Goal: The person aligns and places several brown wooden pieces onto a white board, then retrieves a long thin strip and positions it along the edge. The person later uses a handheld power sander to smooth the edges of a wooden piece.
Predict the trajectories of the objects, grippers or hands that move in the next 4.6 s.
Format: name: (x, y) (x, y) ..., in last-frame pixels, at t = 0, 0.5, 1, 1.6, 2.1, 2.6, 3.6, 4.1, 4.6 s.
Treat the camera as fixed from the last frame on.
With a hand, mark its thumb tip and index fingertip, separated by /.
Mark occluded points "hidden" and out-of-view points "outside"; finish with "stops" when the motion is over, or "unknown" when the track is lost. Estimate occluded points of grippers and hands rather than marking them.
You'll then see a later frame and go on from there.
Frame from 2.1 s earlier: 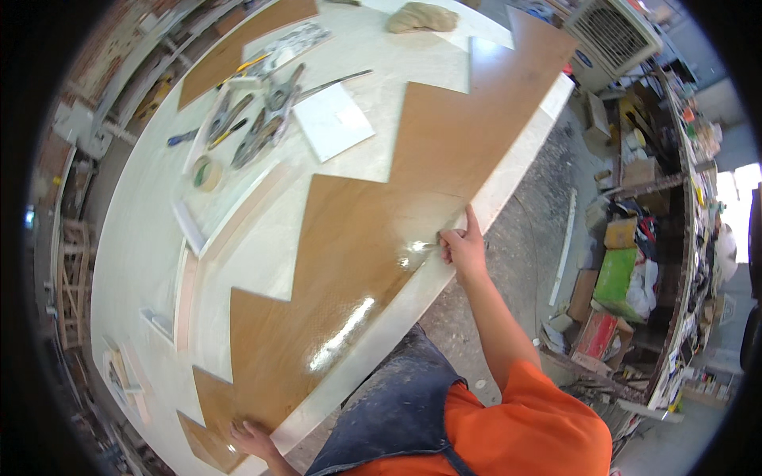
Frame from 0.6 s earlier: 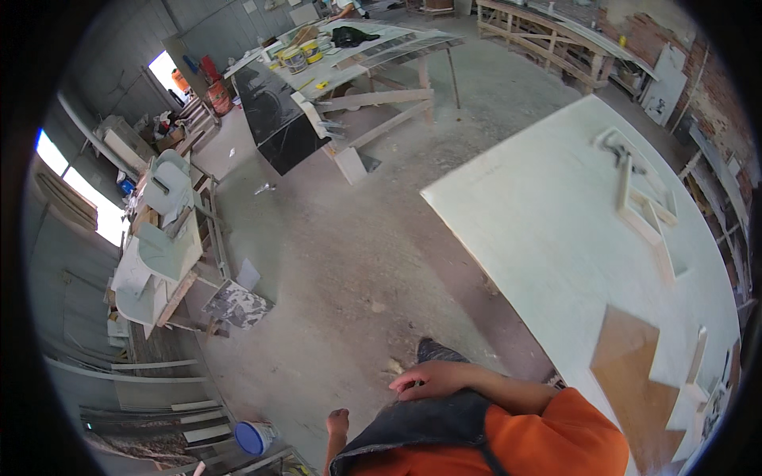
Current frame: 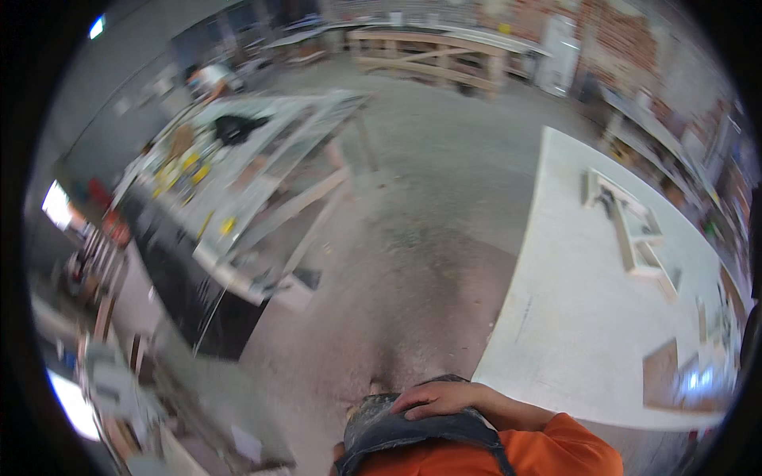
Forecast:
short brown zigzag board: (729, 276) (729, 276) (729, 276) (729, 276) (729, 276) (729, 276) (729, 276) (729, 276) (725, 303)
yellow and black screwdriver: (727, 302) (727, 302) (727, 302) (727, 302) (727, 302) (727, 302) (727, 305) (729, 320) (734, 322)
left hand: (353, 446)/(353, 448) (326, 257)/(323, 262) (403, 174)/(400, 177) (493, 104)/(491, 106) (545, 137)/(543, 139) (647, 161)/(645, 162) (729, 255)/(728, 257) (736, 279)/(736, 282) (739, 329)/(739, 333)
right hand: (412, 415)/(396, 411) (394, 216)/(389, 220) (457, 129)/(457, 132) (556, 110)/(556, 114) (615, 142)/(615, 147) (671, 188)/(671, 193) (723, 304)/(723, 308) (723, 319)/(725, 324) (722, 273)/(722, 273)

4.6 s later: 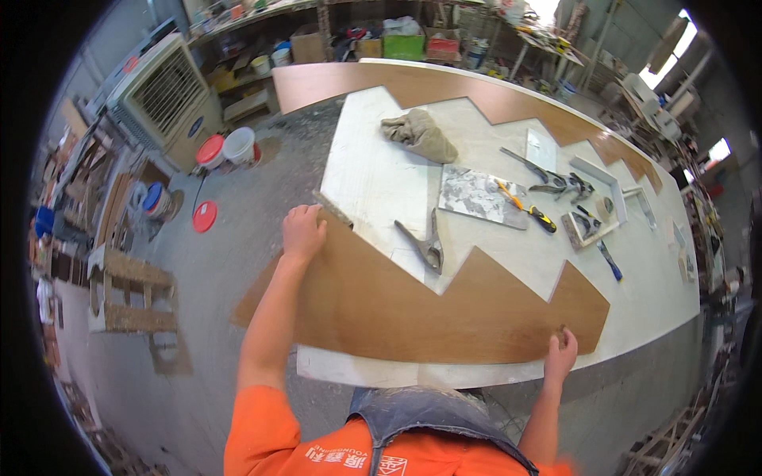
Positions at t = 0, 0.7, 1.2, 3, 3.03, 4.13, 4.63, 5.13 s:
short brown zigzag board: (423, 315) (443, 321) (451, 313) (388, 320) (387, 320) (389, 317) (380, 288) (380, 288)
gray utility knife: (333, 209) (378, 182) stops
left hand: (320, 225)/(316, 211) (274, 245)/(265, 235) (243, 276)/(239, 281) (210, 281)/(209, 291) (209, 281)/(208, 292) (204, 312)/(217, 304) (194, 326)/(207, 317) (225, 463)/(231, 458)
right hand: (554, 338)/(565, 330) (592, 349)/(605, 353) (589, 324)/(592, 331) (567, 325)/(574, 331) (566, 325)/(573, 331) (526, 355)/(552, 349) (522, 360)/(548, 355) (351, 421)/(360, 423)

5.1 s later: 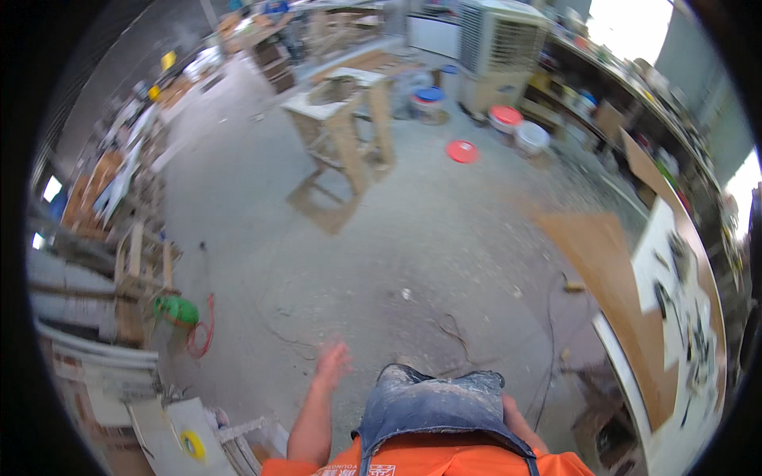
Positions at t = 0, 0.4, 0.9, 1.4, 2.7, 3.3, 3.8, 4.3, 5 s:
left hand: (343, 344)/(346, 344) (317, 366)/(323, 366) (284, 348)/(285, 351) (217, 283)/(218, 285) (164, 145)/(166, 148) (175, 147)/(175, 149) (168, 116)/(168, 118) (176, 123)/(177, 123) (166, 112)/(168, 113)
right hand: (493, 392)/(491, 399) (431, 316)/(435, 318) (310, 225)/(313, 227) (261, 196)/(265, 198) (220, 137)/(223, 139) (198, 104)/(199, 104) (202, 103)/(203, 104) (188, 89)/(188, 89) (183, 95)/(183, 94)

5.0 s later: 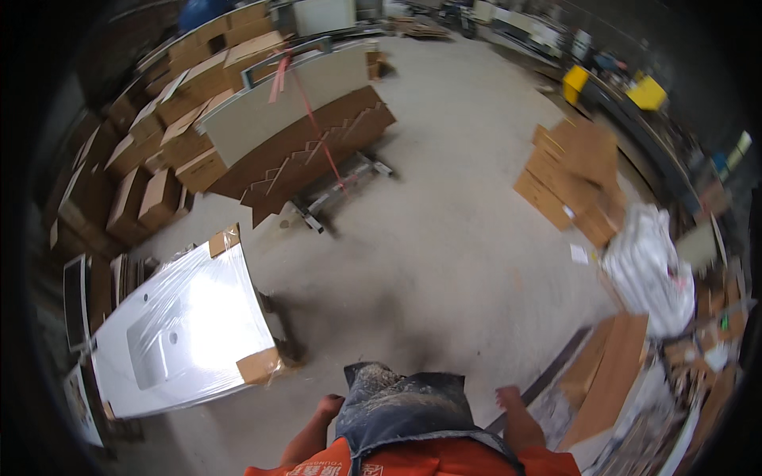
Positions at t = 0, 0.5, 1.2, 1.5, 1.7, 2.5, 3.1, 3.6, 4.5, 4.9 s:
brown stepped board with dark knots: (312, 170) (312, 170) (312, 170) (312, 170) (330, 158) (333, 163) (330, 166) (331, 164) (334, 171) (341, 148)
left hand: (346, 397)/(345, 400) (353, 268)/(353, 276) (353, 167)/(355, 173) (331, 169)/(334, 168) (315, 186)/(320, 186) (302, 183)/(304, 179) (302, 184)/(305, 180) (302, 181)/(305, 177) (313, 195)/(316, 193) (331, 173)/(335, 169)
right hand: (501, 390)/(499, 395) (467, 215)/(467, 215) (392, 120)/(388, 117) (366, 116)/(359, 114) (365, 117)/(361, 116) (358, 126)/(358, 122) (347, 129)/(354, 124) (348, 129)/(356, 124) (371, 124)/(370, 123) (388, 105)/(388, 103)

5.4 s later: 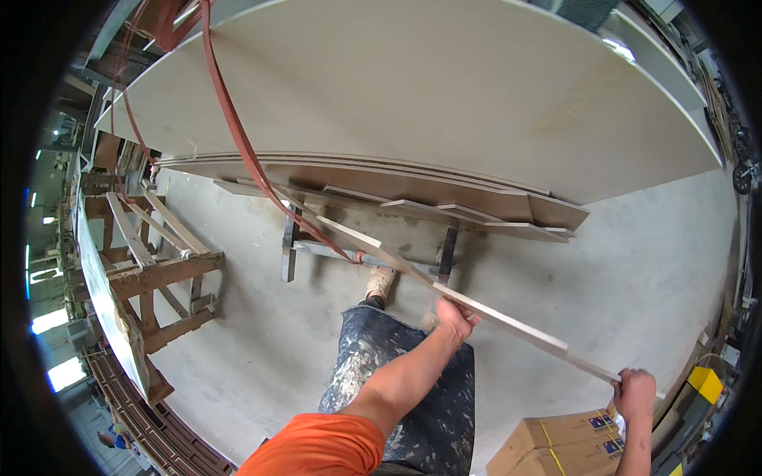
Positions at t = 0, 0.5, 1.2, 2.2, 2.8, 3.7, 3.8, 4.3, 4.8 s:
brown stepped board with dark knots: (458, 300) (494, 367) (385, 431) outside outside (103, 433) (110, 434) (93, 398) (80, 345)
left hand: (445, 293)/(462, 294) (508, 376)/(524, 379) (378, 466)/(419, 458) outside outside (126, 467)/(130, 467) (116, 455)/(121, 457) (87, 396)/(88, 394) (75, 347)/(76, 345)
right hand: (616, 385)/(623, 383) outside outside outside (204, 459)/(201, 457) (90, 379)/(86, 379) (77, 363)/(70, 359) (79, 307)/(83, 308) (80, 271)/(84, 273)

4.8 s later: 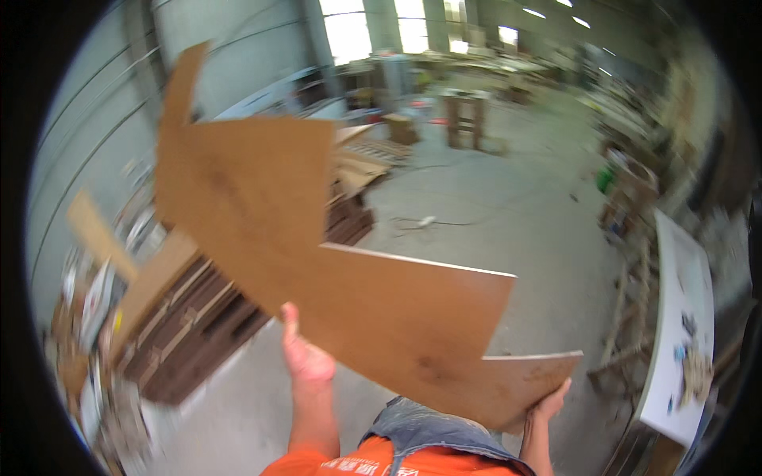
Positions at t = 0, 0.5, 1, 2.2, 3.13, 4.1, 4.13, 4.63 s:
brown stepped board with dark knots: (316, 274) (449, 129) (495, 83) (541, 79) (539, 70) (546, 64) stops
left hand: (287, 307)/(304, 289) (427, 130)/(429, 131) (475, 84)/(472, 85) (542, 71)/(540, 72) (534, 65)/(533, 65) (542, 61)/(541, 61) (542, 60)/(541, 60) (548, 55)/(547, 55)
right hand: (571, 379)/(555, 372) (596, 240)/(583, 240) (581, 153)/(576, 156) (539, 83)/(533, 86) (541, 73)/(538, 75) (548, 67)/(546, 68) (548, 66)/(546, 68) (551, 62)/(549, 63)

